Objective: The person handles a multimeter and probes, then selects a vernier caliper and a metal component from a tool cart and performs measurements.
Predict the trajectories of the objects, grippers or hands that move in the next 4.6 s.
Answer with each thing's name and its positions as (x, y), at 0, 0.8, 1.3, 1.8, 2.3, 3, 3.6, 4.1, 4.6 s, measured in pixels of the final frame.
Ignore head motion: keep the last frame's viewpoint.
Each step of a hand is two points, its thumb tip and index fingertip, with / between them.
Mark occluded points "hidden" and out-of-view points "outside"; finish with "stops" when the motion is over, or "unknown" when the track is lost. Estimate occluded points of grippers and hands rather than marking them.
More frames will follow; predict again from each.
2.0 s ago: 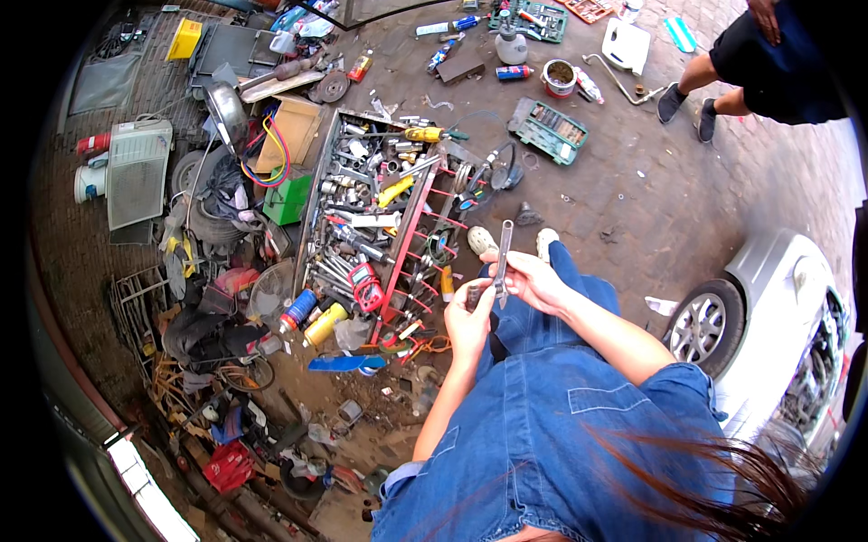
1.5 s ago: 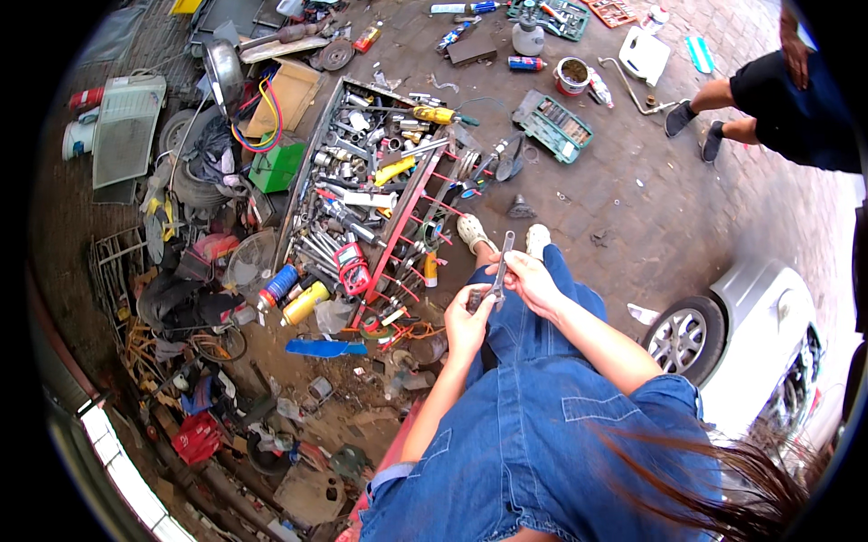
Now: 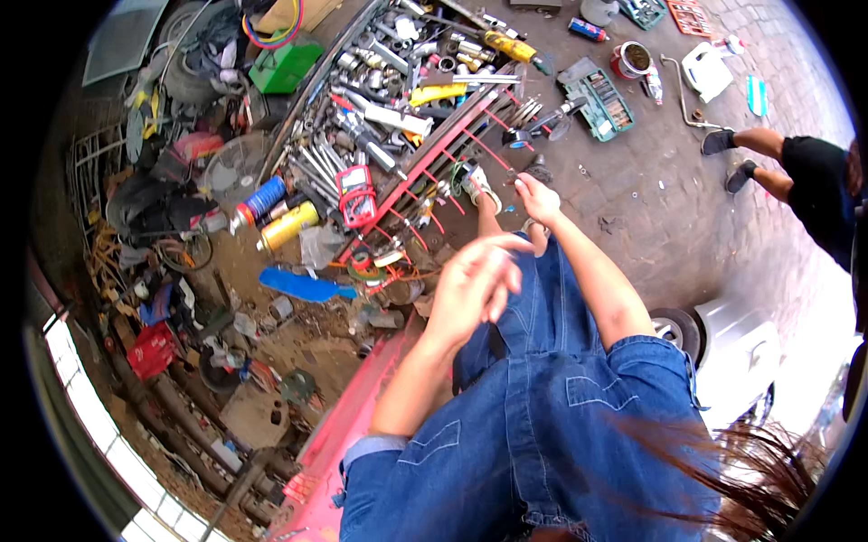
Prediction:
short grooved metal socket: hidden (439, 222) (473, 222) (515, 231) (542, 172) (544, 161) (556, 172) (574, 165) (527, 135)
long dark socket: hidden hidden hidden hidden hidden hidden hidden (402, 142) (453, 133)
left hand: (499, 261)/(518, 253) (419, 199)/(438, 182) (455, 197)/(470, 189) (503, 205)/(514, 195) (416, 176)/(409, 171) (408, 153)/(407, 155) (397, 147)/(395, 150) (403, 154)/(394, 149) (431, 146)/(439, 123)
right hand: (516, 183)/(511, 183) (513, 173)/(513, 160) (522, 220)/(521, 209) (517, 247)/(527, 231) (530, 183)/(534, 186) (526, 163)/(529, 163) (542, 172)/(545, 176) (559, 166)/(561, 171) (491, 147)/(490, 133)

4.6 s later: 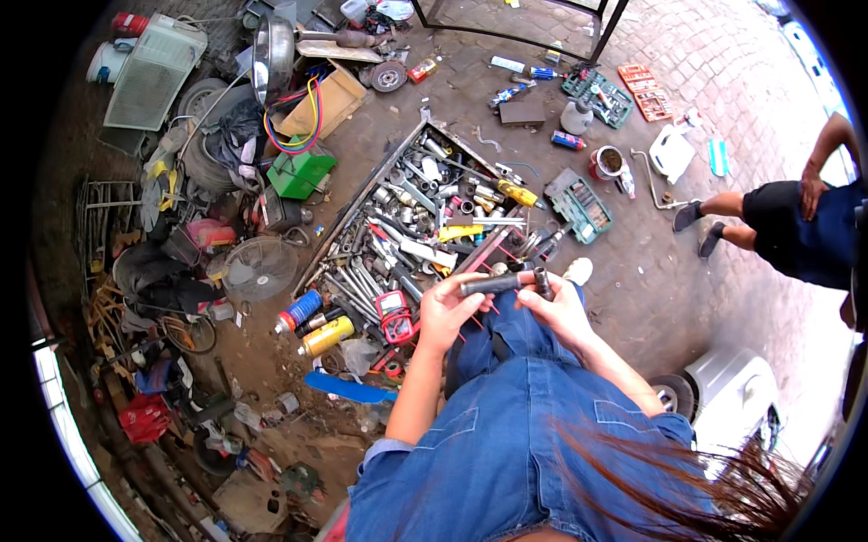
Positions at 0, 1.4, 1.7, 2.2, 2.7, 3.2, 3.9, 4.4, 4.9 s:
long dark socket: (494, 283) (550, 295) (562, 300) (562, 301) (565, 300) (547, 302) (541, 311) (549, 311) (558, 306)
dark socket with thin silver shaft: hidden hidden hidden hidden (444, 230) (514, 292) (467, 242) (443, 217) (436, 220)
left hand: (480, 293)/(482, 274) (449, 294)/(436, 285) (447, 270)/(427, 261) (448, 236)/(427, 242) (447, 245)/(438, 254) (514, 317)/(508, 299) (412, 261)/(413, 257) (450, 245)/(451, 243) (437, 249)/(439, 240)
right hand: (521, 295)/(518, 281) (553, 267)/(540, 285) (565, 274)/(552, 290) (566, 275)/(554, 291) (563, 273)/(556, 291) (533, 282)/(523, 287) (522, 308)/(532, 311) (532, 305)/(541, 310) (543, 298)/(544, 303)

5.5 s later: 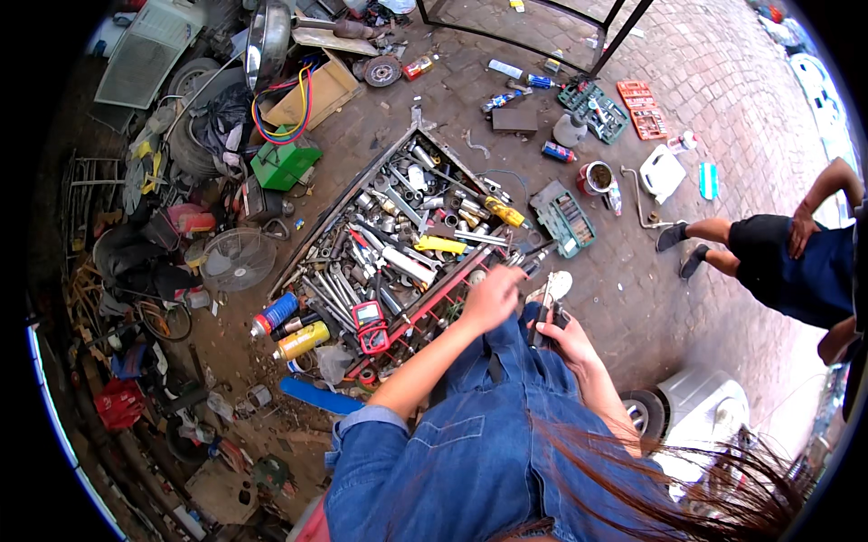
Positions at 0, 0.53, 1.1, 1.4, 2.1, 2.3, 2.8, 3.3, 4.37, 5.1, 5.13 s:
long dark socket: (557, 322) (560, 332) (530, 319) (538, 320) (526, 317) (522, 316) (514, 314) (523, 313) (486, 307) (438, 341) (438, 341)
dark socket with thin silver shaft: (544, 306) (547, 316) (515, 298) (524, 298) (523, 283) (512, 281) (495, 286) (500, 283) (464, 294) (412, 331) (411, 330)
steel vernier caliper: (480, 238) (468, 256) (501, 308) (510, 302) (512, 293) (500, 293) (485, 300) (481, 293) (454, 315) (395, 342) (394, 342)
left hand: (513, 286)/(513, 273) (445, 242)/(445, 243) (507, 298)/(525, 295) (516, 297)/(535, 294) (530, 300)/(533, 301) (515, 298)/(528, 300) (497, 288)/(514, 294) (498, 281)/(510, 273) (474, 296)/(478, 285) (423, 333)/(424, 323) (422, 334)/(424, 323)
right hand: (539, 323)/(548, 322) (542, 330)/(552, 333) (511, 331)/(519, 311) (518, 328)/(521, 317) (511, 321)/(515, 306) (501, 324)/(506, 310) (511, 311)/(502, 307) (531, 299)/(513, 293) (492, 312)/(495, 307) (462, 171)/(465, 163) (464, 170)/(467, 163)

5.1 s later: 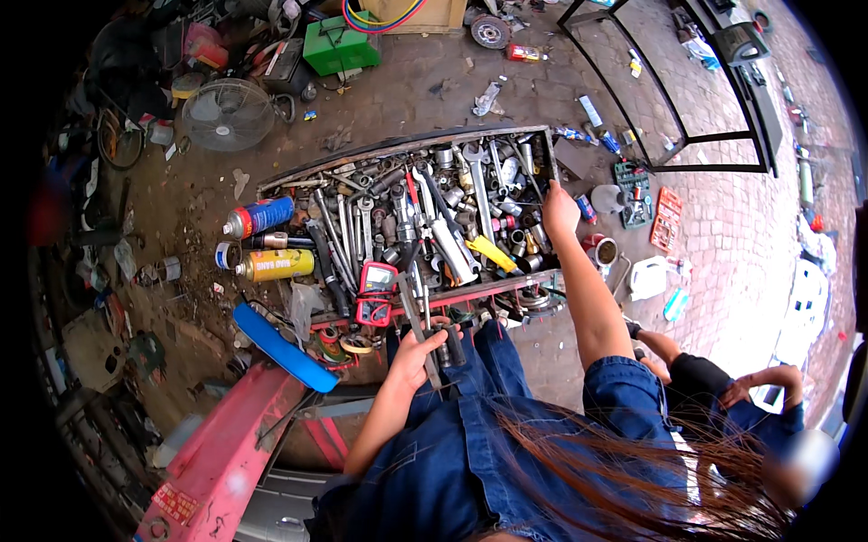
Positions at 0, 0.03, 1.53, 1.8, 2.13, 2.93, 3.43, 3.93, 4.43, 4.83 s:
long dark socket: (456, 347) (455, 347) (521, 363) (510, 366) hidden hidden hidden hidden hidden hidden
dark socket with thin silver shaft: (431, 322) (430, 322) (516, 327) (518, 328) (515, 313) (436, 322) (452, 318) (537, 354) (633, 403) (651, 410)
steel vernier caliper: (419, 332) (418, 331) (497, 341) (500, 340) (493, 329) (422, 336) (433, 322) (525, 358) (628, 409) (647, 415)
large black socket: (553, 190) (553, 190) (545, 338) (534, 356) (515, 351) (443, 356) (453, 356) (525, 392) (615, 429) (637, 430)
rusty cylindrical metal part: hidden hidden hidden hidden hidden (546, 142) (556, 228) (629, 362) (657, 422) (666, 422)
left hand: (444, 332)/(447, 320) (444, 333)/(446, 320) (524, 337)/(530, 329) (515, 326)/(526, 330) (507, 328)/(519, 327) (426, 339)/(450, 333) (440, 338)/(462, 334) (532, 376)/(532, 370) (628, 415)/(621, 415) (649, 418)/(641, 417)
right hand: (548, 193)/(552, 187) (547, 192)/(552, 188) (567, 316)/(549, 317) (547, 340)/(549, 337) (527, 350)/(541, 326) (544, 148)/(544, 136) (541, 245)/(573, 206) (631, 384)/(632, 337) (661, 420)/(659, 413) (668, 429)/(665, 414)

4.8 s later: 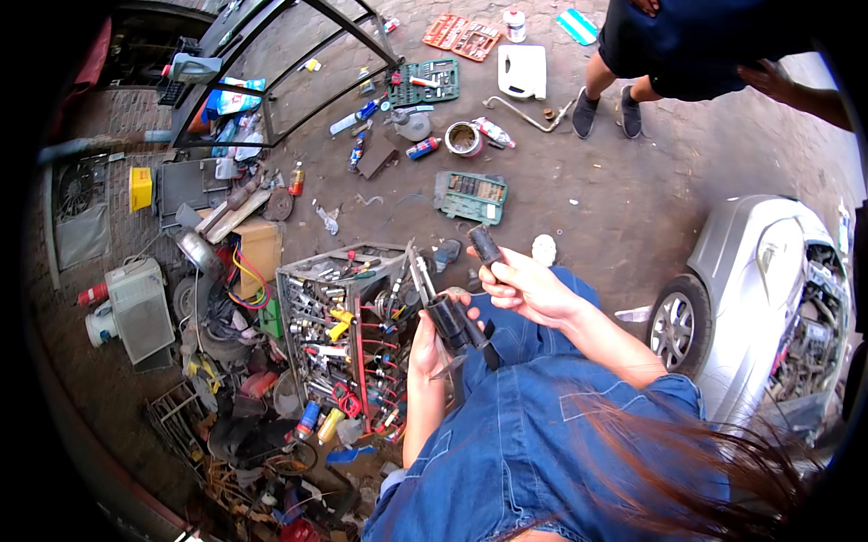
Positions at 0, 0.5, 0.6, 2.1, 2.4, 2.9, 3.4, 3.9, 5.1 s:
dark socket with thin silver shaft: (430, 291) (419, 293) (419, 294) (422, 293) (423, 290) (450, 288) (463, 248) (458, 144) (440, 106)
steel vernier caliper: (427, 304) (418, 309) (419, 310) (422, 315) (425, 314) (448, 312) (457, 269) (455, 169) (470, 127)
large black socket: (448, 322) (442, 330) (443, 330) (446, 325) (451, 325) (477, 324) (489, 279) (482, 161) (485, 115)
rusty cylindrical metal part: (488, 252) (470, 271) (470, 273) (490, 290) (495, 286) (540, 279) (569, 226) (560, 128) (472, 91)
left hand: (418, 312)/(453, 297) (409, 321)/(445, 299) (410, 322)/(446, 300) (415, 319)/(447, 298) (417, 317)/(452, 298) (448, 315)/(478, 299) (462, 269)/(487, 256) (461, 158)/(484, 148) (453, 122)/(472, 100)
right hand: (498, 254)/(470, 252) (485, 265)/(456, 279) (485, 266)/(455, 280) (497, 253)/(475, 287) (498, 248)/(487, 287) (537, 257)/(529, 278) (566, 206)/(560, 222) (548, 118)/(548, 127) (473, 91)/(459, 94)

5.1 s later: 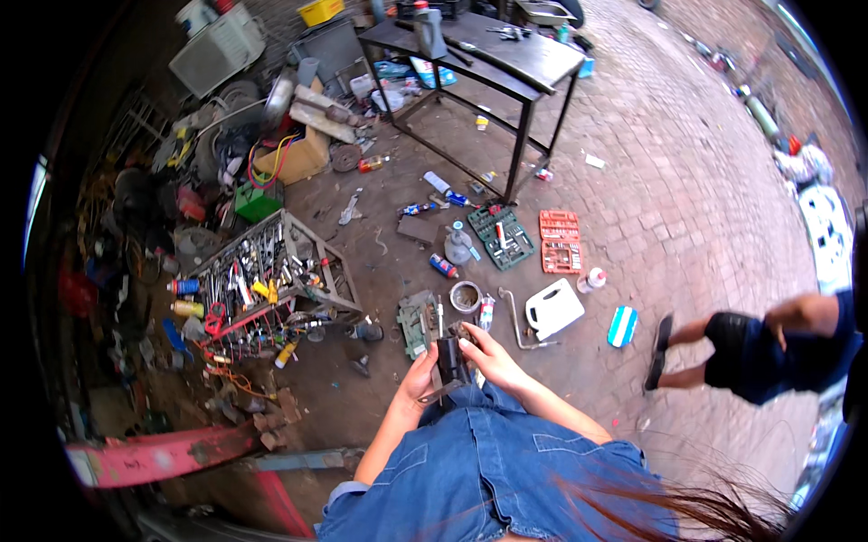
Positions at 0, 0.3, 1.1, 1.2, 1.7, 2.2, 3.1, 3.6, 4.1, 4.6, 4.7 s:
dark socket with thin silver shaft: (441, 325) (443, 330) (439, 359) (446, 361) (397, 406) (352, 480) (382, 427) (452, 363) (503, 317) hidden hidden
steel vernier caliper: (434, 355) (432, 350) (434, 394) (429, 401) (404, 435) (367, 506) (376, 450) (439, 384) (518, 368) (587, 348) (596, 353)
large black socket: (449, 359) (447, 361) (450, 391) (457, 392) (422, 429) (377, 500) (392, 456) (451, 396) (486, 340) (574, 367) (585, 372)
rusty cylindrical metal part: (465, 339) (465, 341) (463, 366) (467, 369) (427, 409) (375, 483) (401, 440) (466, 378) hidden hidden hidden
left hand: (430, 343)/(458, 343) (427, 343)/(456, 343) (428, 375)/(457, 375) (435, 377)/(463, 376) (396, 426)/(422, 414) (355, 498)/(374, 486) (376, 449)/(399, 439) (440, 385)/(459, 386) (484, 322)/(495, 338) (577, 338)/(570, 355) (593, 345)/(585, 362)
right hand: (462, 344)/(462, 327) (461, 343)/(465, 326) (462, 373)/(459, 362) (466, 376)/(462, 363) (426, 417)/(419, 402) (377, 492)/(369, 471) (394, 456)/(400, 423) (460, 390)/(470, 367) (500, 339)/(518, 332) (579, 365)/(589, 368) (589, 369)/(598, 373)

